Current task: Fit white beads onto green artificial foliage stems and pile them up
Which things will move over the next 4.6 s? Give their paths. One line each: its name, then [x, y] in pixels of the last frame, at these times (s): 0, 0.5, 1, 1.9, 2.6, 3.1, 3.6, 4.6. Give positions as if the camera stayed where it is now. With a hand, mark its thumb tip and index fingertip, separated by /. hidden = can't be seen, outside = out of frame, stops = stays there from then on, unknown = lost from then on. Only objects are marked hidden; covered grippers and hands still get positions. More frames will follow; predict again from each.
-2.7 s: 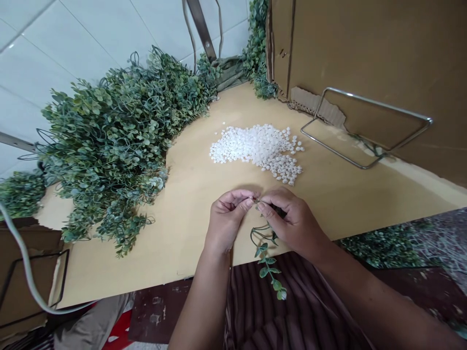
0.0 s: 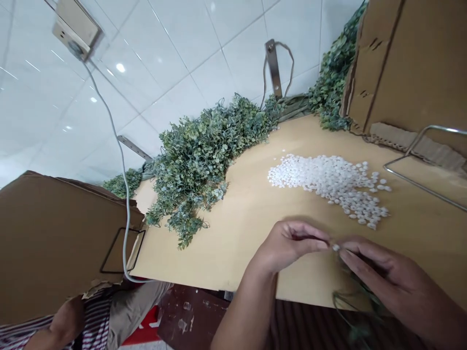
green artificial foliage sprig: hidden [204, 197] [256, 198] [326, 245] [338, 256] [336, 255] [331, 259] [330, 265]
left hand: [323, 236]/[315, 235] [211, 197]/[207, 192] [258, 208]/[247, 192] [321, 240]/[304, 219] [290, 202]/[287, 198] [287, 185]/[292, 187] [323, 223]/[313, 215] [326, 233]/[316, 226]

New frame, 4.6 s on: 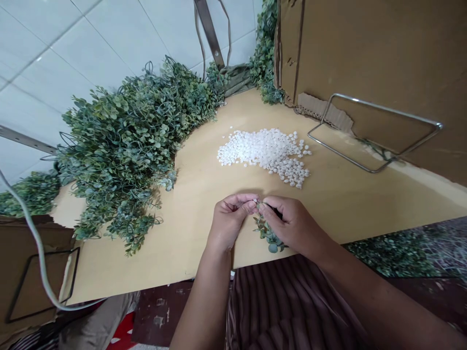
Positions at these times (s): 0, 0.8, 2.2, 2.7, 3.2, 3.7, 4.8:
green artificial foliage sprig: [268, 229] [268, 232] [284, 220] [273, 222] [269, 218] [271, 222] [277, 229]
small white bead: [255, 200] hidden [273, 205] [256, 219] [253, 212] [254, 218] [258, 229]
left hand: [263, 202]/[257, 198] [269, 206]/[263, 203] [274, 218]/[267, 217] [274, 200]/[267, 198] [242, 166]/[249, 167] [272, 198]/[268, 193] [277, 211]/[264, 206]
right hand: [261, 206]/[278, 221] [263, 207]/[277, 222] [286, 202]/[281, 205] [269, 206]/[263, 208] [270, 203]/[275, 216] [272, 208]/[277, 222] [277, 213]/[284, 226]

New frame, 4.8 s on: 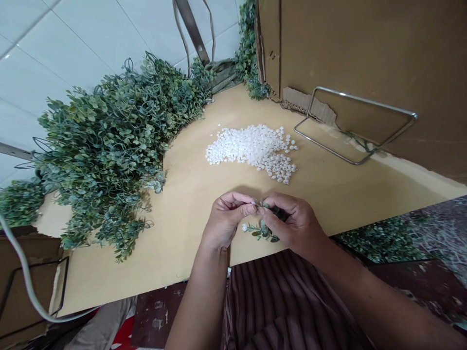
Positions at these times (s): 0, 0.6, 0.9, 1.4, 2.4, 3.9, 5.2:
green artificial foliage sprig: [263, 227] [265, 230] [266, 230] [265, 227] [295, 234] [281, 242] [271, 244]
small white bead: [244, 227] [247, 233] [246, 232] [247, 228] [340, 246] hidden hidden
small white bead: hidden hidden hidden hidden hidden [281, 213] [267, 212]
left hand: [262, 208]/[251, 204] [262, 209]/[251, 205] [264, 209]/[253, 206] [256, 205]/[251, 200] [254, 212]/[246, 207] [251, 174]/[246, 175] [255, 205]/[251, 201]
right hand: [263, 210]/[271, 223] [263, 212]/[265, 223] [264, 212]/[270, 224] [260, 207]/[267, 218] [286, 185]/[291, 220] [263, 204]/[265, 218] [255, 209]/[268, 223]

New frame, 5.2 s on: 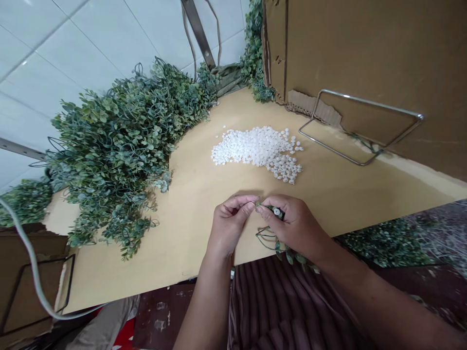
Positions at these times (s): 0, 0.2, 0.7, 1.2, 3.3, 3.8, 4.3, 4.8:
green artificial foliage sprig: [162, 182] [162, 182] [162, 182] [162, 182] [162, 182] [158, 180] [160, 174] [252, 197]
small white bead: [277, 211] [287, 212] [279, 213] [278, 213] hidden hidden hidden hidden
left hand: [264, 204]/[260, 201] [264, 207]/[260, 203] [262, 206]/[257, 202] [264, 207]/[258, 203] [188, 189]/[187, 184] [157, 183]/[149, 185] [156, 169]/[153, 176] [252, 198]/[244, 201]

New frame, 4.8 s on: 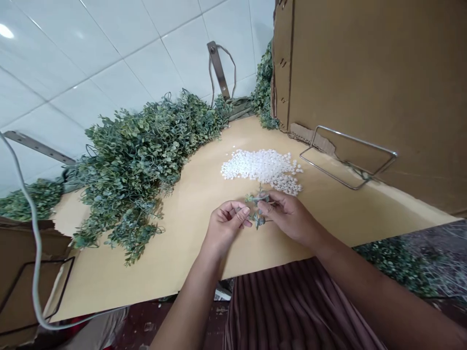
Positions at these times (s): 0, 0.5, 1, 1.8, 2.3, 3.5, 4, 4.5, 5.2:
green artificial foliage sprig: [258, 207] [280, 217] [279, 220] [264, 230] [267, 235] [264, 236] [265, 238] stops
left hand: [257, 208]/[248, 212] [250, 190]/[251, 189] [247, 179]/[251, 181] [256, 210]/[256, 208] [256, 210]/[255, 207] [258, 214]/[253, 211] [261, 217]/[255, 214] [260, 217]/[256, 215] [263, 219]/[257, 218]
right hand: [256, 205]/[254, 207] [277, 201]/[275, 205] [274, 200]/[271, 208] [260, 215]/[268, 228] [259, 217]/[271, 231] [258, 218]/[270, 232] [260, 221]/[273, 235] [260, 222]/[274, 234] [263, 223]/[277, 234]

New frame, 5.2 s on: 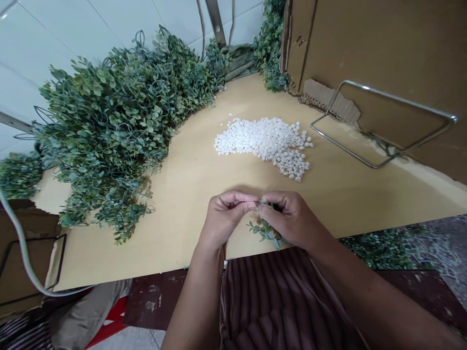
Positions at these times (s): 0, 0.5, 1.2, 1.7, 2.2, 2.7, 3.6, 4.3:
green artificial foliage sprig: [266, 227] [262, 214] [276, 205] [282, 200] [279, 203] [286, 196] [324, 229] [302, 228]
small white bead: [257, 192] [259, 187] [273, 192] [319, 172] [293, 196] [309, 186] [337, 193] [308, 194]
left hand: [261, 204]/[254, 201] [247, 204]/[247, 196] [267, 199]/[255, 200] [262, 179]/[251, 189] [269, 182]/[256, 190] [254, 190]/[253, 198] [271, 166]/[276, 168] [272, 185]/[265, 180]
right hand: [261, 208]/[278, 220] [259, 192]/[270, 210] [268, 203]/[269, 205] [304, 179]/[297, 185] [282, 204]/[280, 204] [288, 186]/[291, 199] [310, 189]/[307, 194] [285, 191]/[288, 198]

